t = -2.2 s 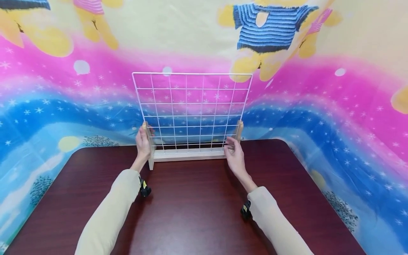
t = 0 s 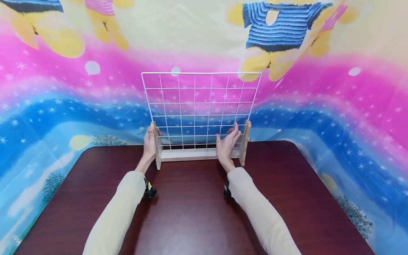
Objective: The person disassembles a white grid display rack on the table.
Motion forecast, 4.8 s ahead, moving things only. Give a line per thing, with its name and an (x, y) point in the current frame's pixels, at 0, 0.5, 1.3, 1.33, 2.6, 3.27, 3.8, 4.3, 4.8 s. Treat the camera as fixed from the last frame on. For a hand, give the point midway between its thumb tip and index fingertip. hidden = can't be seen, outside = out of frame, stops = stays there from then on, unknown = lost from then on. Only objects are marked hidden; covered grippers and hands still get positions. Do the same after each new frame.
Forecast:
white wire grid panel: (201, 115) (201, 115) (202, 115) (202, 115) (202, 110) (202, 110) (202, 109) stops
right hand: (228, 127) (229, 126) (228, 125) (228, 125) (229, 121) (229, 121) (229, 121) stops

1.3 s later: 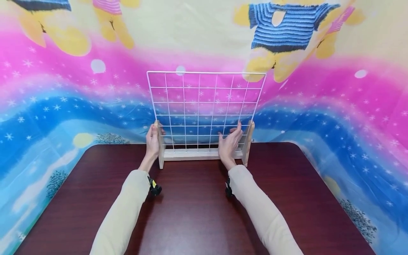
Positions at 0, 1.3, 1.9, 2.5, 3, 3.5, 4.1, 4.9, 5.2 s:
white wire grid panel: (205, 115) (206, 110) (205, 110) (206, 109) (205, 107) (205, 106) (205, 107) (206, 103) (206, 102)
right hand: (231, 126) (232, 121) (233, 121) (232, 121) (232, 119) (233, 118) (233, 118) (234, 115) (234, 114)

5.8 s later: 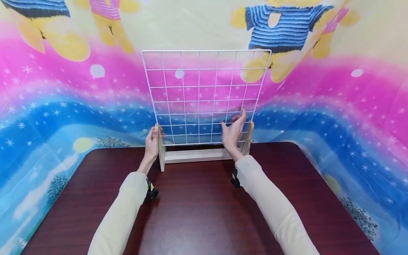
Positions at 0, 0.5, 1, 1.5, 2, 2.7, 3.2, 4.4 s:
white wire grid panel: (206, 100) (208, 95) (206, 92) (206, 92) (206, 88) (207, 83) (211, 78) (211, 70)
right hand: (234, 113) (235, 109) (235, 107) (235, 105) (236, 102) (236, 97) (240, 94) (241, 87)

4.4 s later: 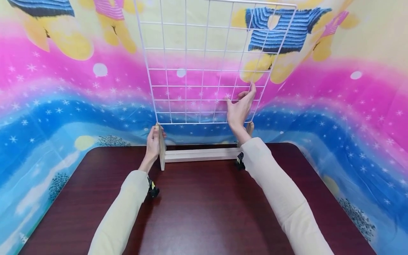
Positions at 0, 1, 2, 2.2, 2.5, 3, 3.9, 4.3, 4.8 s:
white wire grid panel: (212, 70) (227, 74) (241, 89) (245, 92) (248, 99) (246, 113) (248, 134) (251, 147) (255, 156)
wooden rack base: (203, 154) (204, 155) (201, 157) (200, 158) (197, 161) (190, 168) (185, 179) (181, 182) (175, 184)
left hand: (161, 128) (160, 127) (157, 132) (154, 135) (151, 139) (142, 147) (129, 165) (124, 171) (116, 178)
right hand: (241, 87) (257, 91) (267, 103) (270, 107) (273, 113) (276, 124) (283, 141) (283, 148) (287, 150)

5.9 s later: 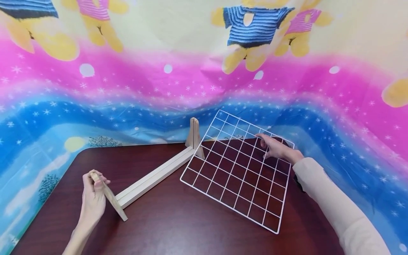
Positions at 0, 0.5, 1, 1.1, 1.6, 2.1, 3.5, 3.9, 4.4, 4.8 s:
white wire grid panel: (242, 163) (237, 173) (230, 176) (229, 177) (229, 178) (227, 174) stops
wooden rack base: (157, 176) (153, 177) (148, 175) (148, 174) (148, 175) (151, 172) stops
left hand: (100, 177) (95, 182) (90, 182) (89, 183) (89, 187) (96, 185) (99, 187) (105, 184) (109, 182) (109, 183)
right hand: (261, 147) (254, 153) (248, 158) (246, 158) (243, 159) (241, 153) (240, 155) (242, 172) (245, 182) (246, 184)

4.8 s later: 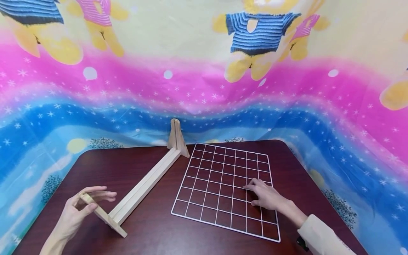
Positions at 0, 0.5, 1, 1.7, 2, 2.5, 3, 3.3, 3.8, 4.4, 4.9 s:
white wire grid panel: (227, 184) (227, 184) (227, 184) (225, 183) (226, 184) (225, 182) (224, 182) (224, 181) (222, 181) (220, 180) (219, 179)
wooden rack base: (149, 181) (148, 181) (148, 181) (147, 182) (146, 182) (146, 182) (145, 183) (143, 182) (141, 182) stops
left hand: (103, 195) (102, 197) (101, 199) (99, 206) (98, 209) (98, 210) (99, 210) (100, 210) (101, 209) (103, 208) (105, 211)
right hand: (250, 196) (249, 196) (249, 195) (248, 194) (248, 193) (247, 192) (246, 191) (245, 190) (244, 188) (243, 186) (242, 185)

